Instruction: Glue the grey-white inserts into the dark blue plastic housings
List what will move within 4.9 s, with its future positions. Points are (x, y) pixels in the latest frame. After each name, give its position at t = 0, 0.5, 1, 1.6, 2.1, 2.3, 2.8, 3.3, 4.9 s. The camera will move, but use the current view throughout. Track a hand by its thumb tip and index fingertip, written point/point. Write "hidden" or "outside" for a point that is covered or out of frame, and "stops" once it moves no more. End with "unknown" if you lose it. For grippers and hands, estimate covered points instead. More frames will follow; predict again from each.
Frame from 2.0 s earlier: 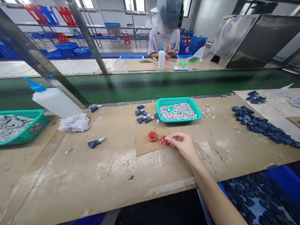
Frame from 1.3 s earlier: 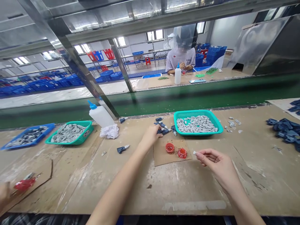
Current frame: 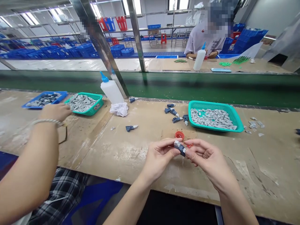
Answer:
dark blue plastic housing: (180, 148) (179, 155) (139, 147) (142, 121) (132, 115) stops
dark blue plastic housing: (167, 111) (167, 111) (167, 111) (167, 111) (167, 111) (164, 109) (156, 127) (163, 145) (192, 148)
grey-white insert: (185, 151) (183, 160) hidden hidden hidden hidden hidden hidden hidden
grey-white insert: hidden hidden hidden hidden hidden hidden (202, 141) (194, 142) (186, 155)
left hand: (182, 150)/(182, 140) (187, 165)/(185, 142) (142, 144)/(143, 138) (138, 126)/(143, 116) (170, 110)/(169, 107) (168, 110)/(168, 107) (158, 129)/(154, 125) (165, 147)/(159, 143) (191, 159)/(186, 146)
right hand: (184, 149)/(183, 144) (183, 159)/(186, 156) (211, 123)/(216, 121) (214, 118)/(215, 118) (224, 130)/(221, 129) (226, 137)/(219, 138) (204, 139)/(202, 136) (195, 140)/(206, 146) (188, 153)/(189, 157)

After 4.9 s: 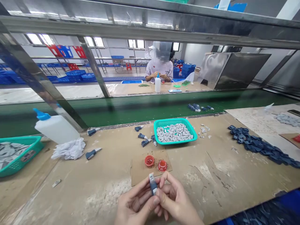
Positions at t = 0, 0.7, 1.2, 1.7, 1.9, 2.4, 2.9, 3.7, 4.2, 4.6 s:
dark blue plastic housing: (153, 184) (93, 198) (84, 173) (77, 176) stops
dark blue plastic housing: (142, 136) (142, 136) (142, 136) (142, 138) (133, 144) (125, 187) (133, 191) (149, 186) (151, 193) (142, 182)
grey-white insert: (155, 191) (96, 201) hidden hidden hidden hidden hidden hidden hidden hidden
grey-white insert: hidden hidden hidden hidden (180, 159) (170, 166) (167, 166) (152, 187) hidden hidden
left hand: (160, 194)/(155, 177) (102, 193)/(101, 185) (89, 176)/(93, 161) (143, 140)/(146, 137) (132, 144)/(135, 139) (122, 190)/(124, 178) (127, 194)/(129, 182) (147, 191)/(144, 181) (144, 198)/(148, 188) (141, 193)/(140, 170)
right hand: (156, 188)/(161, 190) (165, 132)/(166, 132) (166, 131)/(168, 133) (177, 147)/(174, 147) (179, 160)/(180, 159) (171, 165)/(172, 163) (167, 166)/(170, 165) (153, 186)/(157, 189) (150, 190)/(153, 189) (139, 187)/(140, 185)

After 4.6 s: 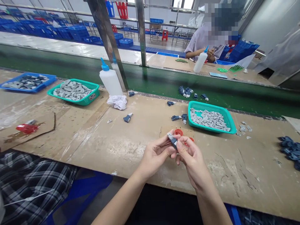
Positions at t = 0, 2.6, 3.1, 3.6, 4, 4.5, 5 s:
dark blue plastic housing: (173, 141) hidden hidden (130, 116) stops
dark blue plastic housing: hidden hidden hidden (166, 97) (164, 102) (160, 136) (166, 140)
grey-white insert: hidden hidden hidden hidden (201, 111) (201, 141) (192, 140)
bunch of dark blue housings: (186, 91) (167, 98) (171, 107) stops
left hand: (176, 147)/(175, 131) (169, 88)/(170, 91) (174, 93)/(174, 90) (170, 95)/(169, 92) (161, 97)/(167, 98) (158, 133)/(156, 129) (164, 140)/(162, 135)

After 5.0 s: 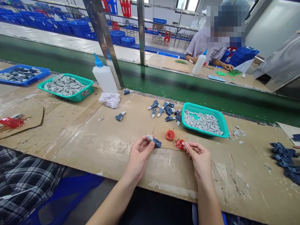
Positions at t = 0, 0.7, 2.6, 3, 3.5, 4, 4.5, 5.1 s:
dark blue plastic housing: (156, 142) (174, 153) hidden (106, 119) stops
dark blue plastic housing: hidden hidden hidden (155, 112) (136, 133) (143, 139) (172, 151) (173, 156)
grey-white insert: (184, 143) (180, 154) hidden hidden hidden hidden hidden hidden
grey-white insert: hidden hidden hidden (201, 148) (187, 142) (184, 144) (181, 153) (177, 160)
left hand: (154, 142)/(153, 137) (174, 154)/(172, 144) unknown
right hand: (184, 144)/(186, 145) (182, 154)/(183, 156) (207, 122)/(200, 118) (205, 148)/(203, 148) (190, 142)/(189, 142) (184, 142)/(185, 145) (185, 153)/(184, 155) (175, 157)/(177, 156)

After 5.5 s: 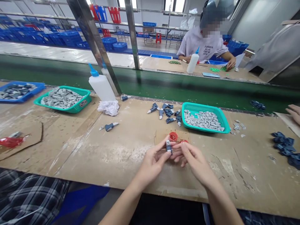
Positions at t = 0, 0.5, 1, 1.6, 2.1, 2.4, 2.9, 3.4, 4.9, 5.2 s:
dark blue plastic housing: (153, 108) (153, 108) (153, 108) (148, 115) (156, 144) (173, 149) (179, 154) (177, 149) (120, 126) (120, 126)
dark blue plastic housing: (169, 148) (118, 139) (119, 119) stops
dark blue plastic housing: hidden hidden hidden (171, 120) (171, 120) (171, 120) (171, 120) (171, 120) (170, 117) (157, 118)
grey-white insert: hidden hidden (196, 134) (188, 142) (188, 142) (194, 146) (182, 156) (177, 155) hidden hidden
grey-white insert: hidden hidden hidden hidden hidden hidden hidden hidden (199, 143) (191, 142)
left hand: (171, 153)/(172, 137) (118, 144)/(123, 133) (144, 113)/(146, 108) (149, 118)/(146, 116) (155, 147)/(155, 139) (170, 150)/(169, 145) (178, 157)/(178, 150) (178, 155)/(180, 143) (169, 120)/(172, 118) (160, 120)/(164, 115)
right hand: (181, 144)/(177, 148) (192, 117)/(190, 116) (200, 133)/(198, 134) (189, 142)/(189, 144) (189, 143)/(190, 145) (195, 147)/(195, 149) (182, 155)/(185, 158) (178, 153)/(182, 159) (199, 143)/(196, 142) (192, 142)/(190, 144)

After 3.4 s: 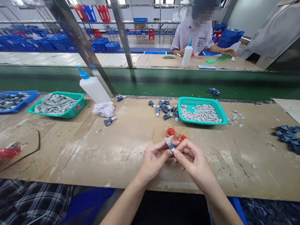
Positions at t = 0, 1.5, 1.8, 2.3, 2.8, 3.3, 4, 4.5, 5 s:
dark blue plastic housing: (171, 146) (113, 127) (113, 127) (113, 127) (113, 127) (113, 127) hidden hidden hidden
dark blue plastic housing: (167, 117) (167, 113) (156, 115) (161, 139) (178, 147) (177, 151) (122, 122) (125, 122) (125, 122)
grey-white insert: hidden (196, 137) (188, 137) (187, 137) (180, 148) (178, 153) hidden hidden hidden
small bunch of dark blue housings: (213, 92) (213, 92) (213, 92) (213, 92) (213, 92) (213, 92) (213, 92) (163, 83) (155, 92)
left hand: (174, 151)/(176, 139) (165, 117)/(168, 114) (155, 118)/(159, 112) (156, 140)/(154, 135) (175, 150)/(172, 142) (174, 154)/(174, 143) (116, 132)/(121, 120) (159, 92)/(157, 84) (157, 95)/(156, 92)
right hand: (173, 149)/(179, 155) (195, 137)/(193, 136) (189, 136)/(188, 139) (188, 137)/(188, 140) (180, 147)/(182, 149) (175, 151)/(178, 152) (188, 108)/(183, 106) (183, 106)/(183, 107) (183, 106)/(183, 108)

